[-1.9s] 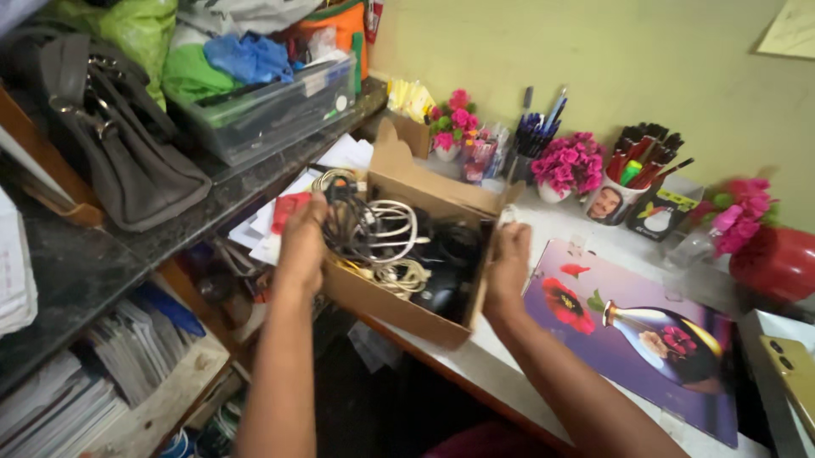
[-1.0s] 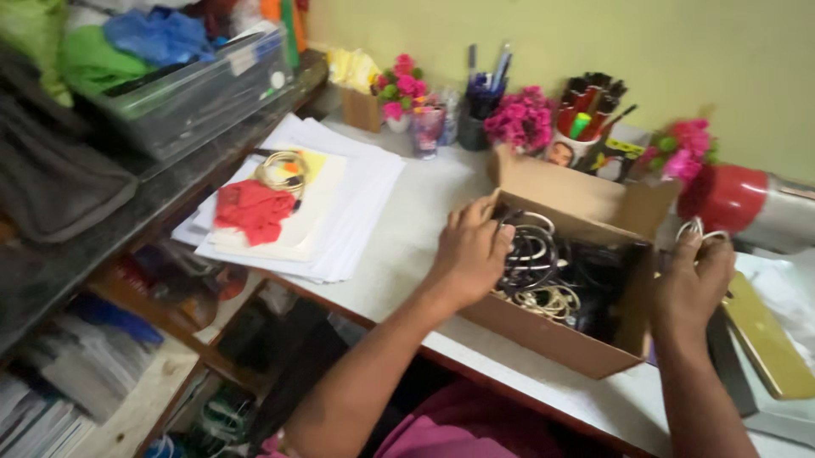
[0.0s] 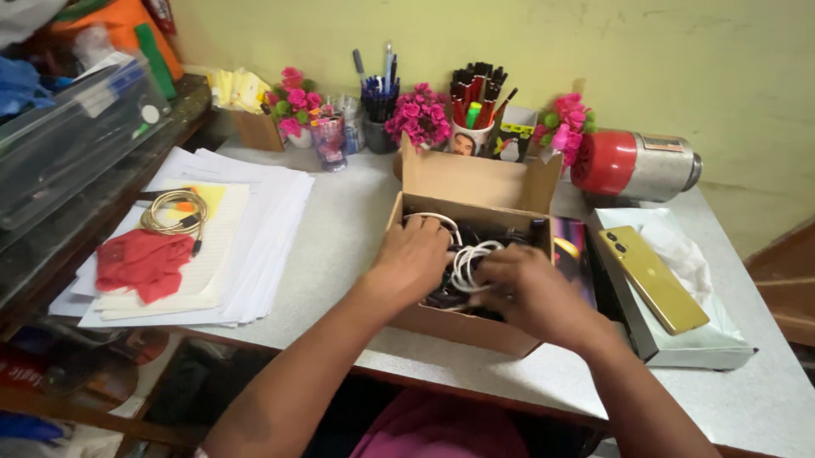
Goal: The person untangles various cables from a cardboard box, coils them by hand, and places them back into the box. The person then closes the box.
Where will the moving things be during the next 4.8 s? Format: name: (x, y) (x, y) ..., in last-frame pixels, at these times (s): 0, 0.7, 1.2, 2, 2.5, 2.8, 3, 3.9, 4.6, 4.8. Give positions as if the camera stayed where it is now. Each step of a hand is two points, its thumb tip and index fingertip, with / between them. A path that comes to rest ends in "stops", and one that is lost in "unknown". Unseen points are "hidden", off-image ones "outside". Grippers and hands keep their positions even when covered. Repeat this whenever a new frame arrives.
coiled white cable: (475, 265) (442, 281) hidden hidden (447, 242) (463, 249) (474, 254) (510, 269) (534, 244) (534, 244)
coiled gold cable: (176, 212) (176, 212) (176, 212) (307, 179) (437, 239) (457, 246) (454, 248) (454, 255) (457, 252) (447, 269)
tangle of black and white cables: (446, 274) (433, 264) (414, 264) (407, 252) (456, 266) (468, 276) (463, 281) (475, 276) (478, 301) (463, 318)
left hand: (452, 260)/(438, 245) (431, 271)/(428, 250) (385, 255)/(399, 236) (307, 219)/(299, 195) (446, 279)/(434, 210) (477, 306)/(475, 217) (476, 318)/(480, 237) (480, 313)/(478, 234) (489, 281)/(481, 243) (477, 292)/(473, 255)
right hand: (475, 303)/(481, 284) (468, 291)/(483, 288) (430, 310)/(399, 279) (423, 305)/(402, 286) (510, 266)/(482, 245) (497, 308)/(483, 279) (484, 313)/(475, 286) (485, 296)/(486, 245) (533, 189)/(520, 197) (529, 213)/(522, 198)

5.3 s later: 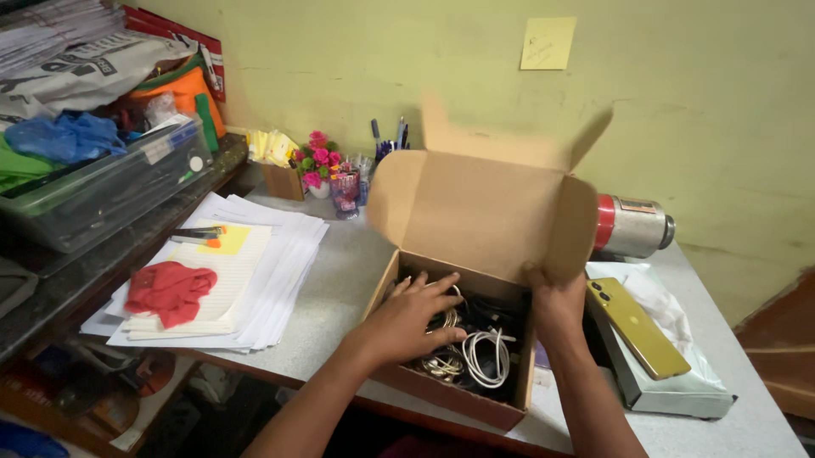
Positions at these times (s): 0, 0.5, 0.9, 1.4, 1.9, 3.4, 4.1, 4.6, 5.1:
brown cardboard box: (458, 318) (465, 282) (475, 260) (476, 259) (479, 262) (481, 287) (474, 291) stops
coiled gold cable: (442, 312) (447, 282) (451, 261) (451, 255) (451, 255) hidden hidden hidden hidden
tangle of black and white cables: (446, 356) (468, 276) (468, 276) (468, 276) (468, 276) hidden hidden hidden hidden
left hand: (463, 338)/(458, 302) (469, 283)/(460, 264) (472, 231)/(472, 221) (394, 225)/(410, 215) (402, 232)/(411, 224) (418, 288)/(405, 243) (409, 345)/(392, 256) (418, 327)/(404, 268) (401, 332)/(398, 272)
right hand: (526, 269)/(545, 245) (511, 236)/(520, 221) (525, 234)/(522, 217) (575, 224)/(538, 208) (550, 224)/(531, 227) (614, 324)/(558, 260) (611, 322)/(553, 285) (585, 337)/(555, 298) (562, 338)/(555, 302)

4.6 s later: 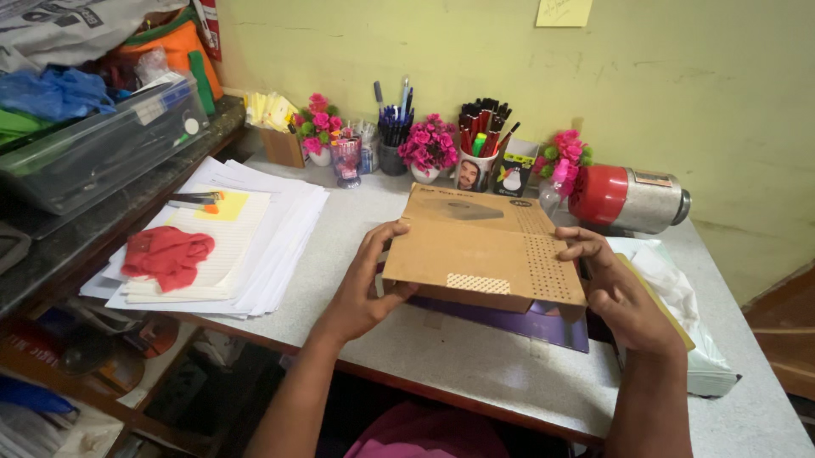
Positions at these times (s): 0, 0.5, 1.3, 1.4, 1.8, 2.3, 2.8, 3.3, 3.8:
left hand: (419, 286)/(405, 225) (401, 289)/(399, 230) (410, 295)/(404, 232) (409, 295)/(405, 233) (410, 265)/(408, 225) (414, 275)/(412, 223) (418, 281)/(411, 226) (416, 286)/(415, 237) (416, 289)/(416, 240)
right hand: (592, 298)/(562, 260) (567, 300)/(561, 263) (562, 307)/(558, 266) (561, 308)/(557, 267) (557, 296)/(569, 224) (535, 306)/(544, 240) (524, 318)/(543, 240) (528, 321)/(534, 243) (528, 316)/(529, 244)

